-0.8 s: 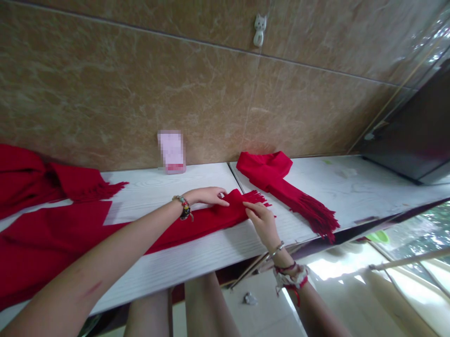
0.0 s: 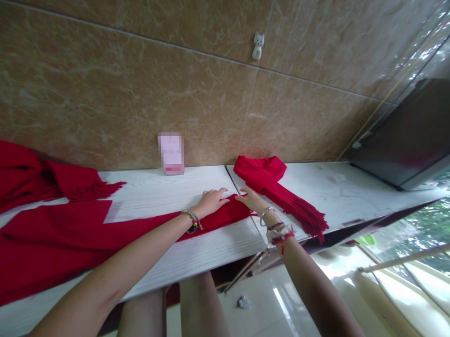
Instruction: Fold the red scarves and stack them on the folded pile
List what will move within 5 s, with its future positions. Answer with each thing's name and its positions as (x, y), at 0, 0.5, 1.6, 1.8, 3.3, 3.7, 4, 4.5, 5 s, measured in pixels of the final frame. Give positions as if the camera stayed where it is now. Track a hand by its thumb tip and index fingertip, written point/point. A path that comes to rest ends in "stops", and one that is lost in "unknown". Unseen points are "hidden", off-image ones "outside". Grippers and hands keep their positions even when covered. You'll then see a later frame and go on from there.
long red fringed scarf: (127, 232) (127, 233) (128, 237) (128, 233) (128, 231) (124, 232) (122, 233) (117, 231) (125, 236)
left hand: (228, 200)/(226, 192) (228, 201)/(225, 192) (222, 229)/(222, 207) (215, 235)/(222, 215) (198, 215)/(201, 202) (200, 236)/(213, 226) (194, 243)/(209, 234) (182, 236)/(191, 214) (124, 238)/(135, 213)
right hand: (236, 198)/(236, 193) (240, 197)/(234, 191) (230, 212)/(222, 204) (233, 214)/(225, 204) (222, 201)/(215, 200) (220, 203)/(215, 202) (219, 206)/(214, 201) (208, 221)/(206, 204) (188, 226)/(183, 209)

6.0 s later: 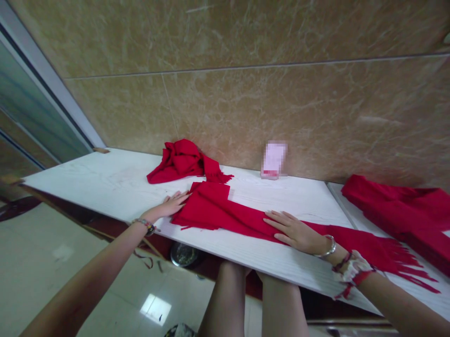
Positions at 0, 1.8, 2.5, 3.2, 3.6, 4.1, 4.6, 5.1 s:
long red fringed scarf: (240, 219) (223, 215) (219, 215) (224, 218) (224, 218) (221, 219) (219, 219) (216, 219)
left hand: (186, 203)/(191, 195) (153, 189)/(158, 182) (169, 192)/(177, 179) (164, 210)/(170, 206) (161, 209)/(169, 206) (174, 212)/(188, 204) (171, 215)/(183, 209) (175, 222)/(189, 216)
right hand: (274, 235)/(261, 221) (275, 235)/(262, 221) (271, 236)/(261, 220) (276, 234)/(261, 228) (277, 234)/(262, 229) (254, 228)/(239, 219) (252, 234)/(237, 229) (253, 234)/(237, 229)

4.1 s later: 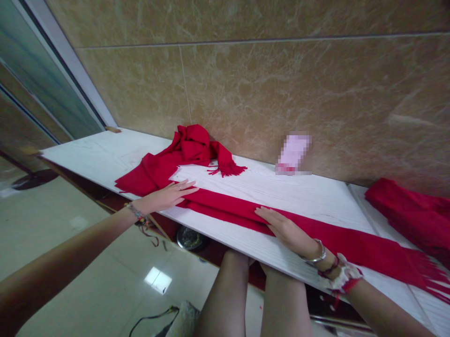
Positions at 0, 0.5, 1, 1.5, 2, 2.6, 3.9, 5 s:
long red fringed scarf: (232, 210) (230, 210) (228, 210) (231, 210) (227, 211) (219, 204) (216, 205) (214, 204)
left hand: (185, 198)/(199, 191) (181, 201)/(193, 195) (186, 208)/(200, 204) (212, 216)/(223, 207) (212, 217)/(227, 213) (230, 219)/(246, 217) (257, 231)/(271, 223) (266, 239)/(280, 237)
right hand: (267, 223)/(252, 212) (265, 228)/(249, 222) (265, 229)/(249, 222) (269, 230)/(247, 224) (265, 226)/(247, 219) (262, 222)/(250, 218) (292, 234)/(280, 234) (304, 240)/(304, 220)

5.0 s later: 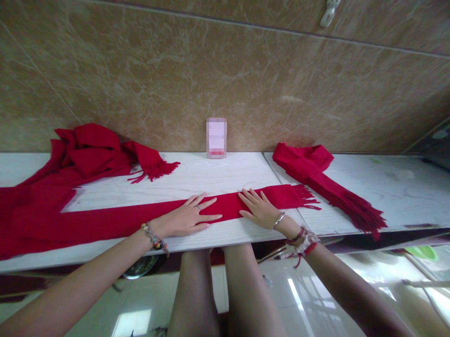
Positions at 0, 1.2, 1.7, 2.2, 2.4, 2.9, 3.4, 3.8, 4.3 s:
long red fringed scarf: (141, 218) (143, 214) (139, 216) (137, 214) (138, 212) (135, 215) (135, 213) (152, 209) (183, 212)
left hand: (208, 226)/(221, 217) (232, 198)/(232, 197) (230, 199)/(227, 197) (236, 193)/(230, 194) (243, 185)/(237, 186) (236, 189)/(231, 189) (244, 185)/(241, 176) (277, 166)/(275, 159) (292, 176)/(291, 171)
right hand: (239, 211)/(237, 194) (237, 212)/(234, 212) (232, 208)/(233, 211) (239, 209)/(234, 204) (244, 207)/(234, 198) (239, 206)/(237, 205) (243, 207)/(235, 199) (283, 185)/(268, 179) (310, 196)/(295, 191)

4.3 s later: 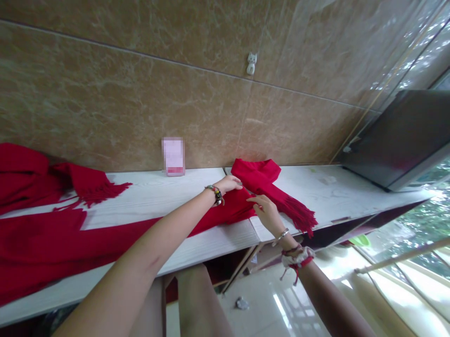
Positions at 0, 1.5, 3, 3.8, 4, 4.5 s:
long red fringed scarf: (123, 240) (121, 233) (117, 234) stops
left hand: (241, 189)/(242, 184) (198, 210)/(204, 196) (196, 207)/(198, 194) (189, 209)/(196, 198) (194, 210)/(198, 201) (197, 227)/(204, 204)
right hand: (255, 205)/(244, 202) (216, 189)/(208, 184) (208, 203)/(200, 196) (209, 202)/(206, 205) (209, 188)/(204, 183) (211, 188)/(210, 178)

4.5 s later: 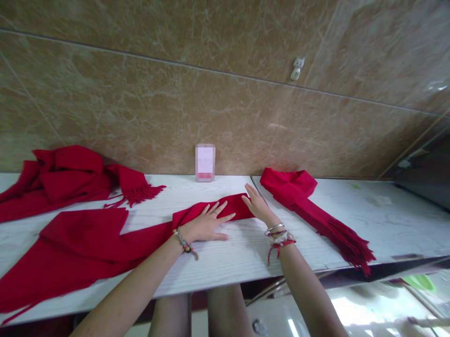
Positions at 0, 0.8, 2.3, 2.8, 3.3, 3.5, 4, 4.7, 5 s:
long red fringed scarf: (152, 238) (153, 241) (143, 226) (143, 227) (147, 227) (148, 227) (155, 223) stops
left hand: (227, 240)/(234, 216) (121, 218)/(113, 206) (85, 243)/(88, 251) (103, 244)/(111, 241) (152, 240)/(164, 225) (153, 235)/(165, 225) (174, 231)/(178, 210) (173, 227)/(174, 207) (173, 229)/(174, 208)
right hand: (241, 199)/(240, 187) (220, 215)/(215, 201) (182, 224)/(168, 224) (183, 230)/(168, 232) (182, 223)/(177, 214) (187, 220)/(185, 206) (181, 230)/(187, 205) (184, 225)/(185, 208) (190, 220)/(194, 204)

